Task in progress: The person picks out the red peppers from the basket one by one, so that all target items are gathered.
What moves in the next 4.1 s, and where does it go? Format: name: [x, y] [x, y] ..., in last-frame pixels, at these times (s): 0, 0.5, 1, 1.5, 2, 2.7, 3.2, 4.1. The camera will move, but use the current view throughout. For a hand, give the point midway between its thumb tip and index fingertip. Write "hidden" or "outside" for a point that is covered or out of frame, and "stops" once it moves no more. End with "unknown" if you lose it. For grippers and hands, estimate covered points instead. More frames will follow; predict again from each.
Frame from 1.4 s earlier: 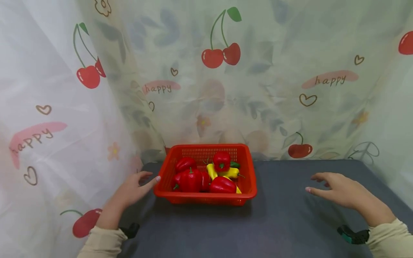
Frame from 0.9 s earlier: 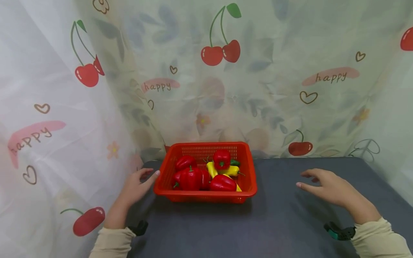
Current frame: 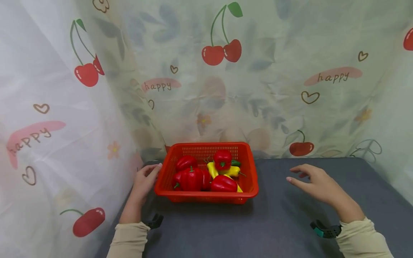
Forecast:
right hand: [284, 173] [276, 170] [269, 166] [260, 160] [254, 160] [252, 161] stops

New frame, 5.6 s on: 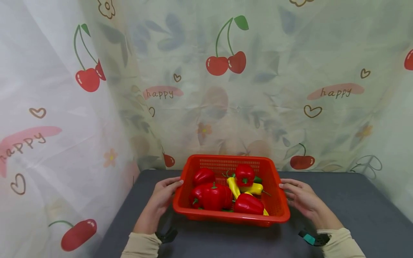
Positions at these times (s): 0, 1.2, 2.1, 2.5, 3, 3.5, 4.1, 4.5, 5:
red plastic basket: [231, 189] [244, 192] stops
left hand: [184, 178] [194, 180] stops
right hand: [274, 180] [288, 181] [292, 178] [289, 178] [286, 178] [283, 180] [269, 188] [260, 193] [258, 195]

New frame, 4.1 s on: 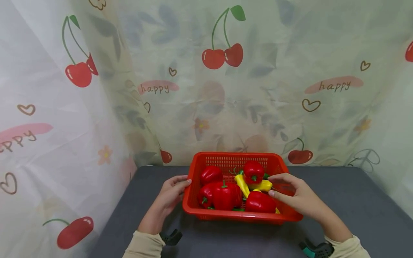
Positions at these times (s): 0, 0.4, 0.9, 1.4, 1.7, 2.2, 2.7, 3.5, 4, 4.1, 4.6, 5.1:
right hand: [266, 184] [257, 189] [255, 191] [254, 193] [253, 194] [253, 195] [252, 195] [252, 195] [252, 195] [252, 195] [253, 193] [255, 189]

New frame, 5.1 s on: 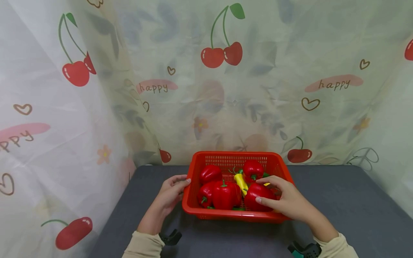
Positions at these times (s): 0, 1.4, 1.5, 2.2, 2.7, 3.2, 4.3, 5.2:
red bell pepper: [260, 197] [290, 179] [293, 178] [305, 176] [310, 178] [316, 180] [332, 184] [341, 189]
right hand: [255, 189] [288, 169] [291, 168] [304, 166] [308, 167] [312, 169] [331, 172] [342, 176]

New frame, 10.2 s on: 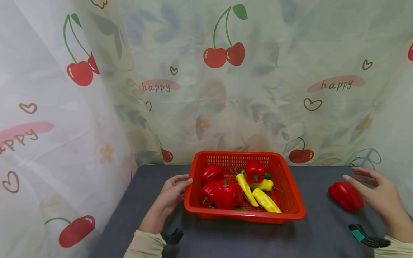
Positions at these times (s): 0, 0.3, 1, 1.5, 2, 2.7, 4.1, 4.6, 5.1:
right hand: [344, 169] [340, 168] [320, 167] [310, 168] [304, 169] [290, 171] [261, 180] [252, 184] [241, 184]

